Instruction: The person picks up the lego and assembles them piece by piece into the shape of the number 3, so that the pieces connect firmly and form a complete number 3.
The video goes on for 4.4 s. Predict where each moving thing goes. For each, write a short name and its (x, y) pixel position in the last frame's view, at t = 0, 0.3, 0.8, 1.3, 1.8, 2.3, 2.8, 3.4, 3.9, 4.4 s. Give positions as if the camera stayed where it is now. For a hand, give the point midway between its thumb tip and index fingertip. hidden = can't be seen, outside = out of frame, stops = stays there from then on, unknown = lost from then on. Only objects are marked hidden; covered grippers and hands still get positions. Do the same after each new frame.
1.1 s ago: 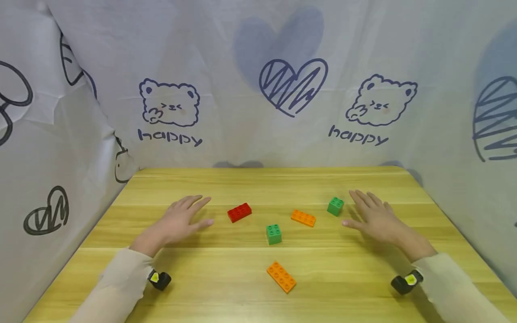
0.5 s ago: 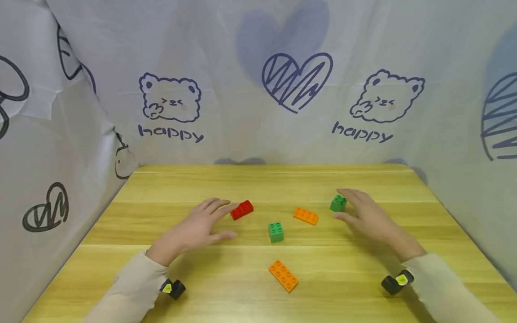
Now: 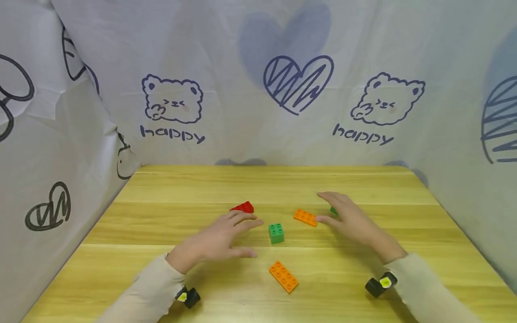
flat orange lego plate: (284, 277) (284, 277) (284, 277) (284, 277) (284, 277) (284, 277) (283, 272) (279, 261) (277, 256) (277, 256)
left hand: (259, 233) (267, 242) (278, 255) (282, 266) (282, 272) (279, 268) (277, 264) (273, 256) (271, 252) (271, 251)
right hand: (312, 203) (304, 206) (289, 214) (277, 224) (274, 227) (273, 227) (274, 227) (274, 227) (276, 223) (283, 228)

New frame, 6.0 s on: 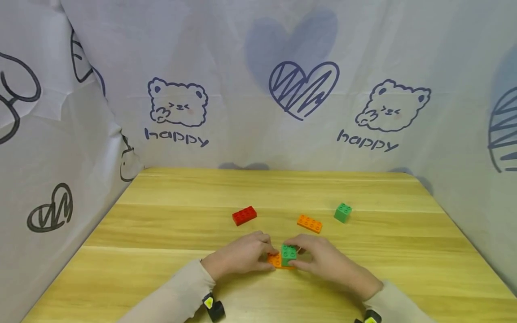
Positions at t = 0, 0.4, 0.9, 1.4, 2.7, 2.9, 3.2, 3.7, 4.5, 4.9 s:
red lego brick: (245, 215) (245, 215) (245, 215) (245, 215) (245, 215) (249, 213) (249, 213) (248, 214) (256, 213) (265, 218)
left hand: (274, 256) (274, 257) (274, 257) (273, 258) (257, 210) (255, 209) (251, 209) (249, 211) (257, 210) (268, 216)

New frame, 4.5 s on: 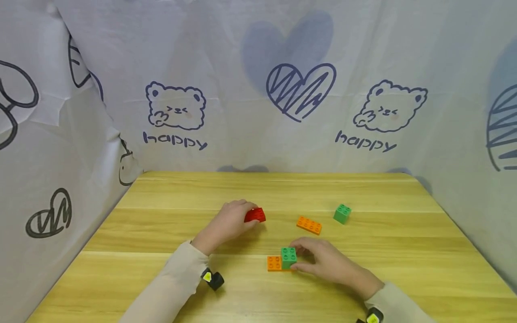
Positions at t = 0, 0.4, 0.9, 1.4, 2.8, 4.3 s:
red lego brick: (254, 215) (263, 220) (271, 231) (277, 240) (284, 251) (286, 254)
left hand: (257, 212) (267, 218) (275, 229) (281, 238) (288, 247) (289, 247)

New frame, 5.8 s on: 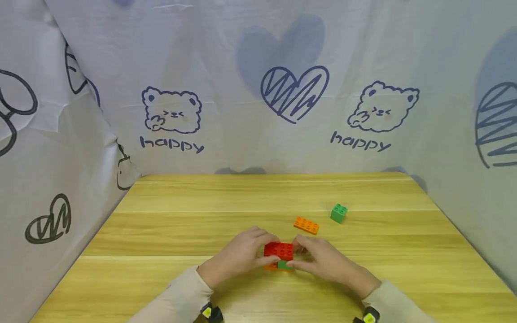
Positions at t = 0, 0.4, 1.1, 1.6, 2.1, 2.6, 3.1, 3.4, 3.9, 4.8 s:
green square lego brick: (338, 214) (338, 214) (338, 214) (338, 214) (335, 214) (336, 215) (331, 212) (325, 211) (313, 215) (292, 236)
right hand: (285, 253) (287, 247) (308, 215) (322, 205) (331, 204) (331, 206) (327, 204) (322, 203) (310, 207) (290, 227)

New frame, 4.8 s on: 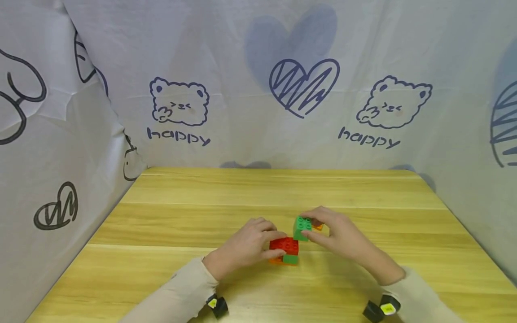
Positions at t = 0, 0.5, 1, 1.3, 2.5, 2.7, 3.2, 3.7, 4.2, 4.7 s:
green square lego brick: (303, 228) (296, 237) stops
right hand: (297, 222) (289, 231) (288, 231) (287, 232) (290, 232) (291, 232) (291, 232) (291, 233) (300, 218) (308, 211)

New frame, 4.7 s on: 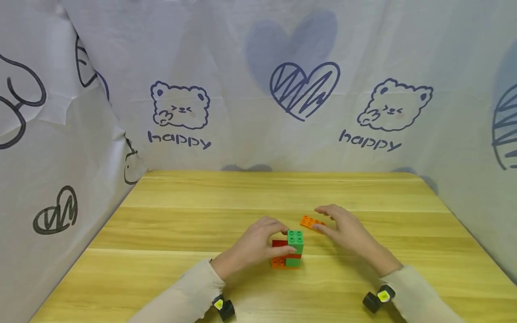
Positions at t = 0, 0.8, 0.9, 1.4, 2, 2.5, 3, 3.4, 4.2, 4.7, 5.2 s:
flat orange lego plate: (312, 223) (314, 223) (313, 223) (313, 223) (311, 218) (306, 216) (301, 217) (294, 226) (292, 232) stops
right hand: (309, 214) (310, 221) (311, 221) (313, 222) (311, 218) (306, 217) (302, 219) (296, 226) (294, 231) stops

